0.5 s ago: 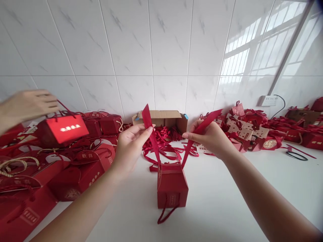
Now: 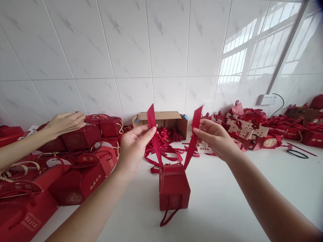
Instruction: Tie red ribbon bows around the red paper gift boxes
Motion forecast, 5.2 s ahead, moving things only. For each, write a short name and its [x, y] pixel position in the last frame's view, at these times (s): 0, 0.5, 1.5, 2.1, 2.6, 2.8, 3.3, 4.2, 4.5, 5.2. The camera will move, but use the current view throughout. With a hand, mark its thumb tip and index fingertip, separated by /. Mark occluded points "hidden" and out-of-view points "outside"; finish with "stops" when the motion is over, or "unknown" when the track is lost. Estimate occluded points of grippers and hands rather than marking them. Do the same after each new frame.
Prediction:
red satin ribbon: [173, 167] [174, 166] [175, 138] [174, 138] [173, 171] [173, 174] [174, 170] [173, 175] [172, 175] [184, 164]
left hand: [157, 128]/[157, 126] [159, 124]/[157, 124] [176, 136]/[171, 129] [166, 134]/[168, 129] [130, 174]/[132, 174] [133, 180]/[137, 183] [168, 174]/[170, 170] [170, 177]/[168, 177] [169, 181]/[164, 182] [181, 176]/[170, 166]
right hand: [195, 128]/[190, 127] [191, 127]/[189, 126] [179, 137]/[172, 136] [190, 138]/[182, 133] [220, 172]/[221, 175] [224, 179]/[226, 184] [180, 187]/[174, 163] [181, 174]/[186, 176] [183, 175]/[196, 178] [192, 163]/[190, 167]

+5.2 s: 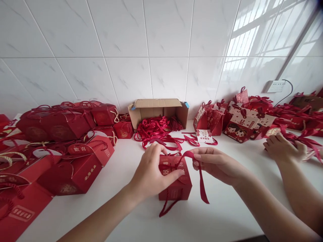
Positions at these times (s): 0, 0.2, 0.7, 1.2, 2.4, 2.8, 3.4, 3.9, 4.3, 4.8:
red gift box with cord handle: [175, 182] [175, 183] [175, 182] [175, 182] [174, 188] [173, 189] [174, 187] [172, 190] stops
red satin ribbon: [184, 157] [183, 157] [172, 167] [169, 160] [171, 162] [171, 162] [171, 161] [176, 163] [176, 164] [176, 168]
left hand: [180, 169]/[168, 158] [177, 156]/[171, 150] [170, 164]/[168, 155] [163, 163]/[159, 174] [170, 168]/[166, 169] [166, 165]/[166, 167] [168, 161]/[165, 159] [170, 166]/[173, 168] [172, 167]/[173, 167] [169, 169]/[169, 170]
right hand: [193, 156]/[191, 159] [192, 157]/[191, 162] [173, 166]/[171, 169] [174, 160]/[173, 166] [172, 160]/[181, 161] [173, 167]/[171, 169] [172, 163]/[170, 173] [179, 163]/[175, 177] [179, 164]/[173, 177] [184, 167]/[178, 166]

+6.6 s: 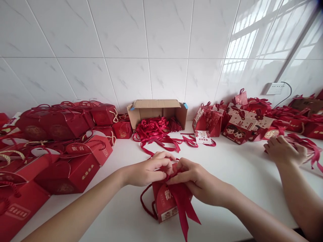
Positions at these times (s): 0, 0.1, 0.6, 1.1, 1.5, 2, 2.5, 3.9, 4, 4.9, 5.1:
red satin ribbon: [176, 186] [175, 185] [175, 185] [175, 183] [173, 180] [173, 182] [175, 183] [175, 177] [175, 177] [176, 174] [176, 173]
left hand: [164, 176]/[166, 180] [165, 175]/[166, 179] [163, 185]/[162, 183] [168, 175]/[167, 180] [160, 176]/[160, 181] [166, 194]/[163, 187] [168, 189]/[164, 185] [175, 169]/[171, 173] [176, 170]/[172, 174] [177, 178]/[169, 170] [175, 178]/[168, 171]
right hand: [184, 179]/[164, 186] [184, 180]/[164, 185] [182, 179]/[165, 185] [183, 178]/[166, 186] [182, 180]/[164, 187] [183, 179]/[165, 186] [181, 181]/[164, 188] [177, 170]/[175, 169] [178, 170]/[176, 170] [190, 156]/[185, 153] [188, 167]/[183, 161]

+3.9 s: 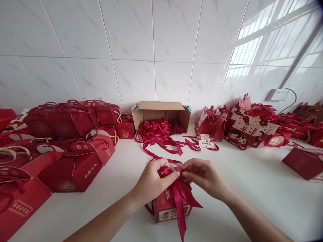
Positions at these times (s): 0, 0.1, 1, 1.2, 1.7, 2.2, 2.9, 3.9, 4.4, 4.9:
red gift box with cord handle: [173, 200] [171, 199] [172, 197] [172, 197] [174, 197] [173, 197] [177, 196] [263, 148] stops
red satin ribbon: [178, 180] [177, 180] [179, 177] [178, 176] [178, 175] [180, 177] [183, 180] [268, 137] stops
red satin ribbon: hidden hidden hidden hidden hidden hidden hidden [231, 148] [231, 148] [187, 160]
left hand: [180, 171]/[175, 176] [181, 173]/[176, 177] [181, 181]/[173, 173] [180, 181]/[172, 173] [179, 172]/[175, 174] [181, 175]/[171, 182] [179, 179]/[174, 183] [143, 166]/[141, 150] unknown
right hand: [182, 173]/[179, 172] [183, 173]/[181, 172] [195, 159]/[189, 156] [193, 170]/[188, 163] [185, 170]/[184, 168] [194, 172]/[189, 168] [191, 174]/[186, 164] [231, 181]/[248, 170] [229, 160]/[230, 156] [172, 209]/[164, 182]

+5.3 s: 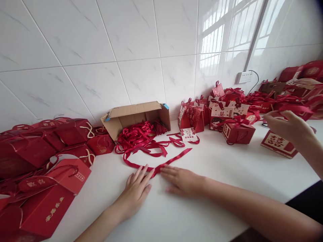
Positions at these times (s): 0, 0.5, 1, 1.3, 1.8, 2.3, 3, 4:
red satin ribbon: [177, 141] [177, 141] [177, 141] [171, 136] [195, 153] [172, 152] [177, 185] [183, 177]
red satin ribbon: [169, 162] [180, 142] hidden hidden hidden hidden hidden hidden
bunch of loose red ribbons: [144, 152] [147, 146] [116, 158] [101, 168] stops
white card with red pattern: [189, 135] [189, 135] [189, 135] [181, 141] [176, 139] [174, 142] stops
left hand: [150, 184]/[154, 170] [178, 146]/[177, 139] [131, 155]/[129, 152] [154, 158]/[157, 148] [177, 145]/[178, 141] [143, 158]/[140, 166] [127, 213]/[120, 228] outside
right hand: [166, 191]/[159, 173] [186, 144]/[182, 144] [189, 146]/[188, 141] [182, 153]/[175, 150] [208, 148]/[201, 138] [198, 136]/[202, 132] [186, 152]/[187, 149] [179, 147]/[176, 142]

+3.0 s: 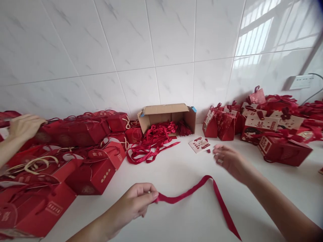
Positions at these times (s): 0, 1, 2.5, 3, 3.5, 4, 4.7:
red satin ribbon: [202, 183] [204, 180] [224, 188] [231, 193] [230, 195] [194, 183] [207, 152]
red gift box with gold lettering: [92, 173] [92, 173] [179, 160] [184, 165] [185, 167] [184, 165] [184, 168]
red gift box with rounded flaps: [114, 153] [114, 153] [162, 159] [158, 148] stops
left hand: [161, 190]/[155, 200] [134, 224]/[143, 219] [173, 140]/[169, 143] [181, 158]/[186, 155] [183, 153]/[187, 154] [184, 127]/[186, 129] [173, 154]/[173, 154]
right hand: [214, 155]/[216, 152] [205, 149]/[202, 144] [215, 150]/[218, 159] [205, 153]/[210, 165] [200, 156]/[208, 169] [191, 140]/[185, 136] [233, 115]/[226, 125]

